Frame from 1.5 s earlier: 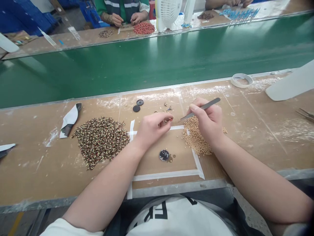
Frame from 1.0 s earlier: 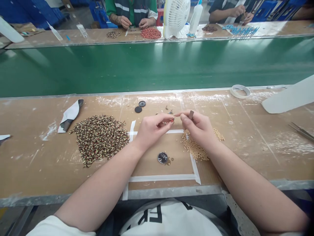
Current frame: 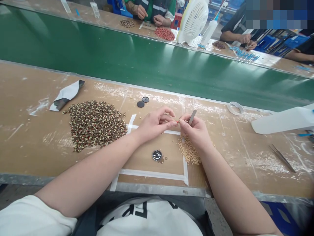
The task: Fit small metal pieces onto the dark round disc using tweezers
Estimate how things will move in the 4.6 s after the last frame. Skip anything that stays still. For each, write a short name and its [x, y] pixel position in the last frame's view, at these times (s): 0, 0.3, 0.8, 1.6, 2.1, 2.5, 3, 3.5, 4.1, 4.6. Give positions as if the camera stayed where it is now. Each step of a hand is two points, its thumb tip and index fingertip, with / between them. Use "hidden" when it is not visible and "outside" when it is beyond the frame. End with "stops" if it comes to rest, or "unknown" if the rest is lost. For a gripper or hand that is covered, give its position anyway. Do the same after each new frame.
metal tweezers: [191, 120] [195, 119] [182, 181] [169, 173] [169, 173] [169, 174] [202, 141] [201, 128] [199, 131] hidden
small bronze and red metal piece: [176, 122] [176, 120] [174, 120] [173, 120] [172, 120] [173, 121] [175, 125] [179, 129] [181, 131] [180, 132]
tiny gold bead: [179, 121] [183, 118] [166, 167] [159, 161] [159, 161] [159, 162] [185, 134] [187, 127] [185, 129] [183, 131]
left hand: [177, 124]/[173, 118] [175, 122]/[175, 118] [174, 122]/[175, 119] [171, 122]/[176, 121] [171, 122]/[175, 122] [172, 123]/[176, 122] [176, 127]/[177, 125] [177, 129]/[180, 130] [177, 130]/[180, 131] [177, 132]/[179, 133]
right hand: [180, 121]/[181, 124] [183, 121]/[184, 123] [173, 165]/[168, 166] [166, 163]/[160, 162] [166, 163]/[160, 163] [165, 163]/[161, 162] [184, 136]/[187, 137] [186, 127]/[188, 129] [184, 131]/[185, 131] [183, 133]/[184, 134]

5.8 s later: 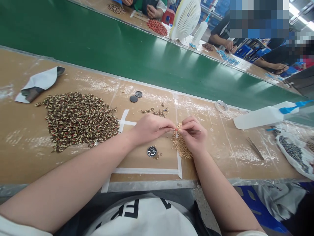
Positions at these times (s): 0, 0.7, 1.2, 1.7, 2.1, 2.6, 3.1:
small bronze and red metal piece: [176, 130] [177, 126] [176, 124] [174, 122] [171, 124] [174, 121] [173, 123]
left hand: [173, 130]/[175, 130] [174, 128]/[175, 128] [178, 127]/[173, 127] [177, 127]/[174, 127] [171, 127]/[169, 130] [171, 124]/[166, 136] [172, 125]/[164, 138]
right hand: [178, 130]/[180, 131] [179, 129]/[180, 121] [177, 128]/[176, 124] [177, 123]/[174, 123] [174, 122]/[172, 125] [180, 121]/[175, 124] [177, 124]/[173, 126]

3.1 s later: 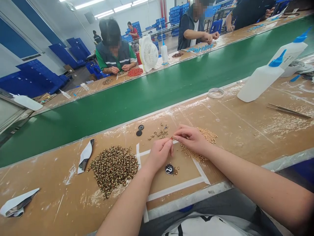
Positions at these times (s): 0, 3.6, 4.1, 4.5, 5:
small bronze and red metal piece: [172, 138] hidden [150, 129] [155, 131] [156, 130]

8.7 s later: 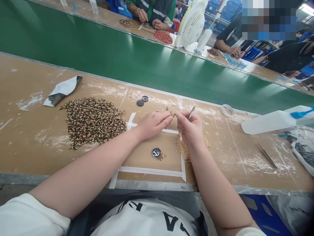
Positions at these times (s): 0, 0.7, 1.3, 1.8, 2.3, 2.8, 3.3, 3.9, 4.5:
metal tweezers: [190, 115] [188, 116] [187, 121] [188, 122] [189, 121] [190, 119] [187, 115] [184, 117] [184, 117]
right hand: [178, 114]/[179, 118] [175, 114]/[175, 118] [176, 117]/[173, 120] [176, 117]/[174, 121] [175, 118]/[176, 124] [176, 115]/[175, 121] [179, 110]/[174, 117] [173, 114]/[169, 118] [173, 115]/[170, 119]

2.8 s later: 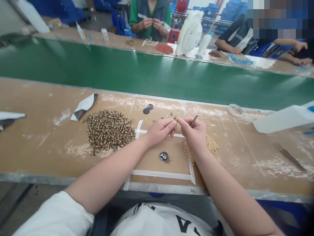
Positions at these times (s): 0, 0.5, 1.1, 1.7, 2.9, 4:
metal tweezers: [193, 122] [190, 119] [188, 120] [187, 121] [188, 120] [159, 91]
left hand: [176, 122]/[173, 133] [174, 120]/[173, 129] [174, 121]/[171, 130] [174, 121]/[171, 131] [173, 121]/[170, 131] [151, 111]/[156, 124]
right hand: [179, 119]/[179, 125] [181, 115]/[178, 121] [177, 118]/[173, 122] [177, 120]/[175, 123] [178, 118]/[174, 122] [149, 89]/[159, 94]

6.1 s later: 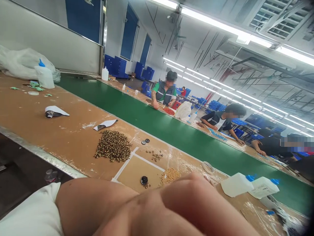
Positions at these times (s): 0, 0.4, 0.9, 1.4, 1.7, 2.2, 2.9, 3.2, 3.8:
metal tweezers: hidden hidden hidden [205, 183] [202, 184] [192, 157] [185, 159] stops

